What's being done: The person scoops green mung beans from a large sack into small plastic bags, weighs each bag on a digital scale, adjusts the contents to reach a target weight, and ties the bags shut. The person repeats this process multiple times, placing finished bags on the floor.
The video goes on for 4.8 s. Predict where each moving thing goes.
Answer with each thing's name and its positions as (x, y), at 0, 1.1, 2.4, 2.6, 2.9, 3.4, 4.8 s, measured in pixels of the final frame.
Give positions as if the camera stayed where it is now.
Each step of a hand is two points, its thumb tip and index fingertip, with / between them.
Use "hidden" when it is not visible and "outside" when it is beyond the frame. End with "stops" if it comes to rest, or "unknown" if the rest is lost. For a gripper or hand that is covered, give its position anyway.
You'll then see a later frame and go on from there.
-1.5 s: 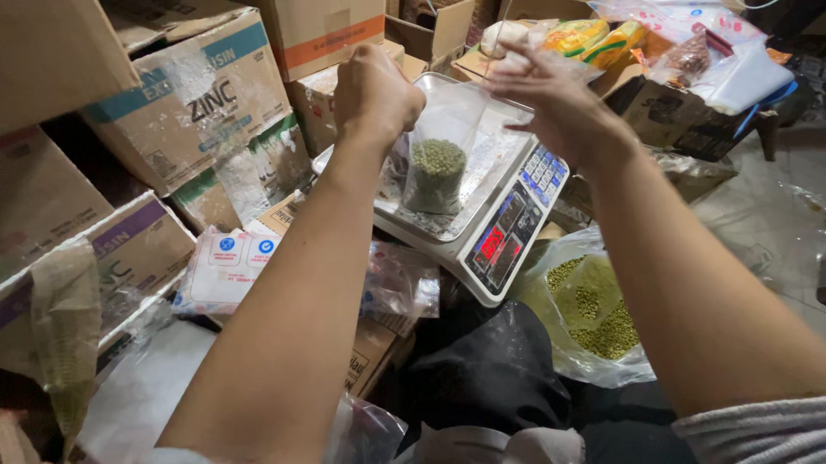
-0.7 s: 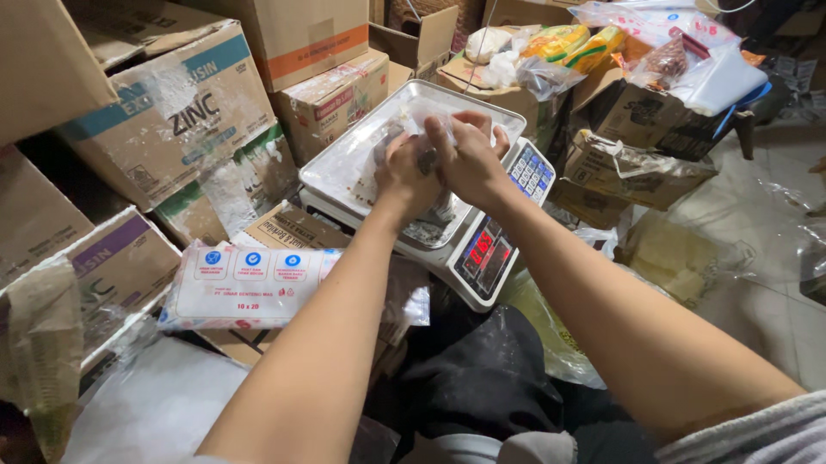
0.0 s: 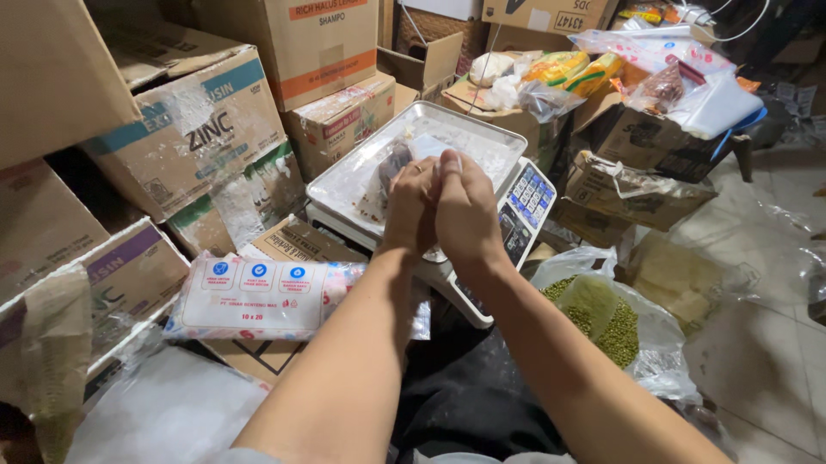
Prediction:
small clear bag of mung beans: hidden (510, 293) (660, 277) (615, 295) (595, 317) (560, 357) (538, 393)
left hand: (450, 176)/(450, 178) (548, 221)/(548, 254) (599, 232)/(583, 242) (567, 259)/(547, 269) (564, 277)/(537, 286) (575, 297)/(579, 296) (547, 334)/(544, 321)
right hand: (450, 153)/(435, 181) (589, 170)/(587, 140) (583, 264)/(569, 259) (537, 281)/(528, 282) (553, 292)/(551, 300) (590, 325)/(589, 330) (553, 335)/(554, 326)

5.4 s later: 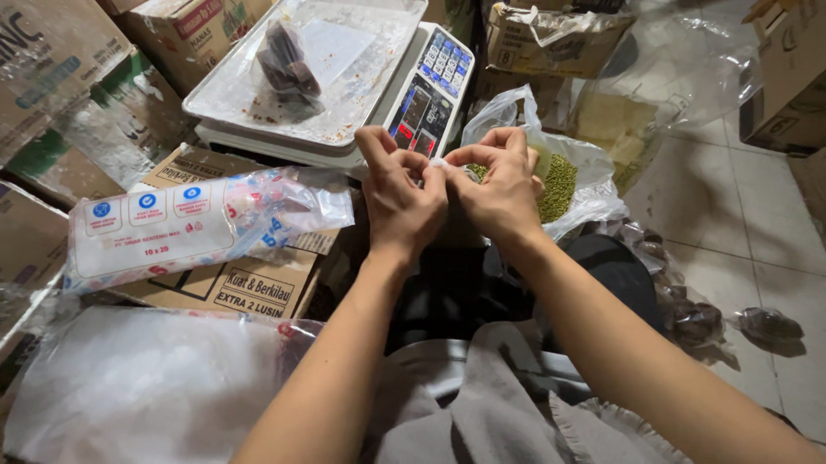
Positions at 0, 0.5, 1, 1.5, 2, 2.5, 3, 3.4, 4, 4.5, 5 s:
small clear bag of mung beans: (452, 222) (455, 216) (461, 223) (456, 222) (453, 222) (461, 218) (469, 219) (481, 218) (561, 197) (737, 309) (659, 433)
left hand: (430, 161)/(395, 142) (447, 161)/(421, 142) (457, 176)/(456, 167) (448, 169)/(451, 167) (443, 160)/(446, 160) (464, 167)/(458, 141) (466, 174)/(473, 163) (480, 174)/(484, 169) (569, 127)/(573, 141) (780, 288)/(751, 247) (757, 422)/(732, 386)
right hand: (443, 171)/(450, 169) (469, 168)/(454, 164) (473, 177)/(467, 167) (465, 182)/(471, 166) (464, 177)/(472, 175) (465, 161)/(475, 170) (478, 141)/(481, 162) (499, 129)/(499, 150) (568, 209)/(548, 193) (705, 331)/(704, 303) (691, 412)/(671, 405)

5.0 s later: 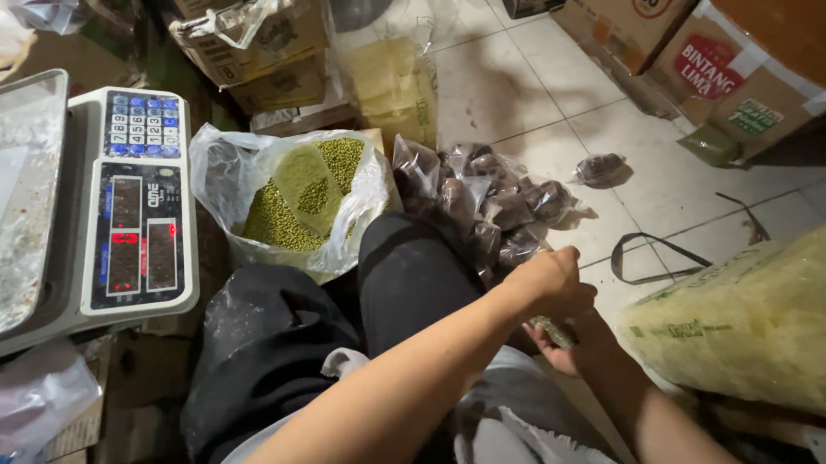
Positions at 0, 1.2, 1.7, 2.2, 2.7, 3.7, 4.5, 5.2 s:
small clear bag of mung beans: (555, 330) (653, 150) (653, 150) (653, 150) (653, 150) hidden hidden hidden
small clear bag for mung beans: hidden hidden hidden hidden hidden hidden (38, 386) (143, 244)
left hand: (592, 293)/(569, 268) (669, 295)/(674, 272) (631, 278)/(618, 262) (583, 271)/(578, 257) (491, 272)/(482, 266) (212, 340)/(196, 345) (20, 426)/(2, 414) (123, 358)/(154, 351)
right hand: (565, 297)/(552, 299) (599, 175)/(593, 180) (566, 162)/(562, 168) (524, 131)/(522, 137) (431, 123)/(428, 130) (100, 283)/(95, 266) (60, 376)/(85, 381) (148, 184)/(134, 199)

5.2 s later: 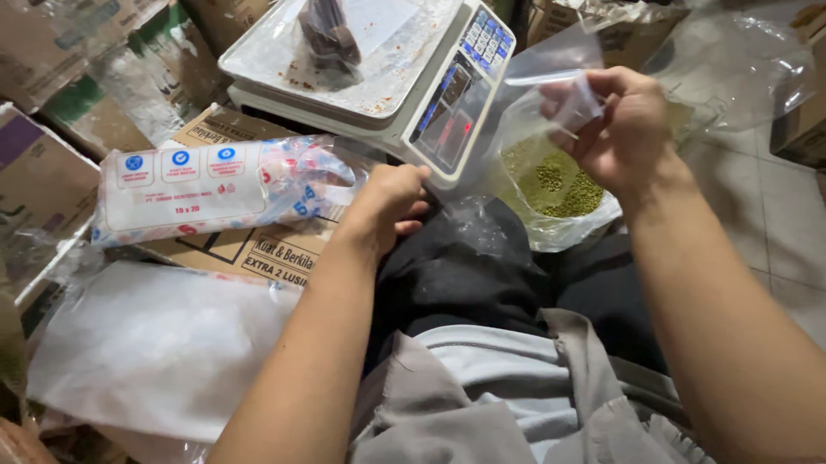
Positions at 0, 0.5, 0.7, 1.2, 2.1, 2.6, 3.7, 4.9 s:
small clear bag for mung beans: (529, 110) (524, 130) (499, 153) (506, 153) (511, 143) (512, 149) (517, 143) (521, 144)
translucent plastic scoop: (542, 174) (542, 174) (542, 174) (542, 174) (542, 174) (542, 174) (570, 157) (545, 177)
left hand: (426, 172)/(430, 183) (462, 146)/(454, 152) (498, 148)/(480, 156) (479, 140)/(483, 147) (503, 146)/(508, 137) (500, 141)/(503, 131) (496, 138)/(506, 123) (498, 139)/(506, 124)
right hand: (597, 74)/(563, 76) (593, 102)/(624, 74) (507, 140)/(509, 139) (543, 143)/(529, 146) (525, 174)/(519, 143) (555, 153)/(554, 149) (571, 149)/(641, 127) (547, 167)/(552, 170)

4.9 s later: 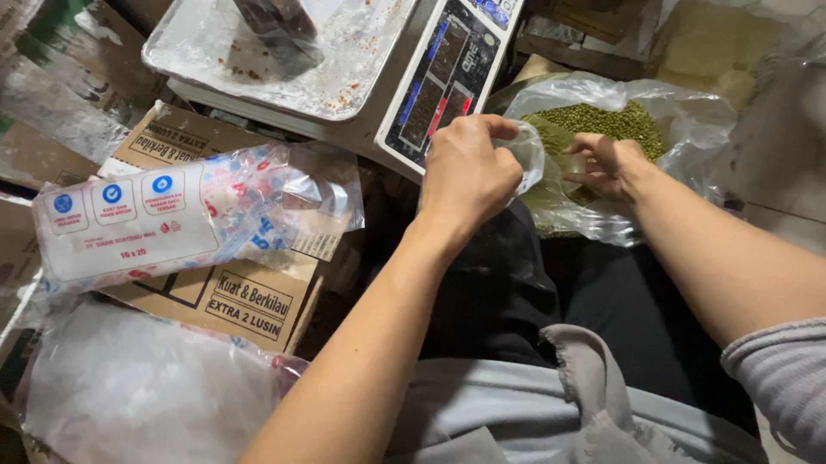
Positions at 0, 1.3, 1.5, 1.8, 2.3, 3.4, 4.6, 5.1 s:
small clear bag for mung beans: (527, 157) (573, 132) (584, 134) (594, 142) (614, 154) (588, 176) (542, 181) (575, 130)
translucent plastic scoop: (568, 161) (795, 100) outside outside outside (748, 114) (561, 168) (561, 168)
left hand: (496, 154)/(508, 128) (655, 133)/(624, 70) (662, 136)/(642, 82) (667, 138)/(651, 83) (683, 120)/(669, 59) (653, 150)/(625, 85) (563, 127)/(570, 82) (523, 95)/(524, 99)
right hand: (571, 150)/(577, 151) (819, 58)/(807, 51) outside outside outside (824, 85)/(819, 76) (590, 130)/(580, 130) (614, 61)/(632, 19)

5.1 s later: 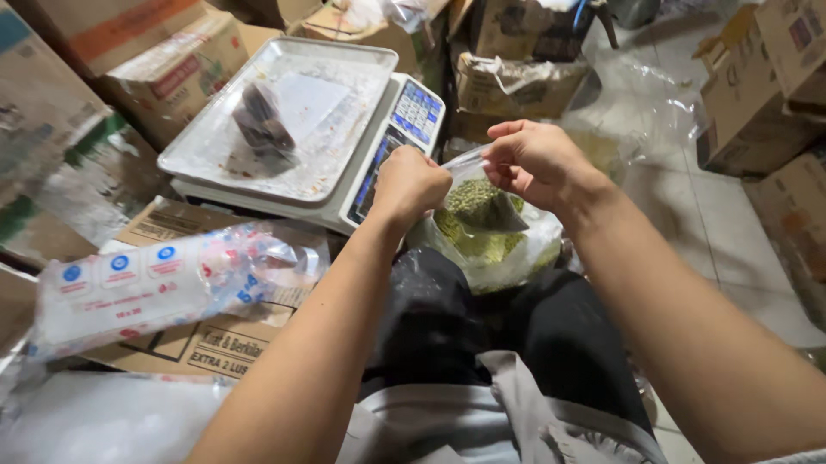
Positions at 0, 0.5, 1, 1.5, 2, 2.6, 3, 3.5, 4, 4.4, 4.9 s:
small clear bag for mung beans: (480, 200) (348, 103) (267, 109) (252, 125) (264, 129) stops
translucent plastic scoop: (484, 245) (484, 245) (484, 245) (484, 245) (484, 245) (484, 245) (507, 230) (491, 229) (482, 216) (479, 228) (484, 208)
left hand: (437, 177)/(440, 180) (296, 8)/(291, 9) (197, 34)/(192, 27) (188, 5)/(193, 50) (184, 70)/(206, 95) (368, 159)/(352, 153) (483, 236)/(478, 218) (474, 243)/(460, 195) (461, 165)/(424, 104) (460, 180)/(434, 120) (431, 124)/(400, 85)
right hand: (488, 154)/(495, 132) outside (256, 8)/outside (269, 16)/(277, 16) (341, 119)/(338, 117) (432, 195)/(435, 184) (496, 225)/(499, 228) (476, 225)/(469, 233) (480, 224)/(481, 230) (477, 231)/(483, 234) (499, 178)/(507, 177)

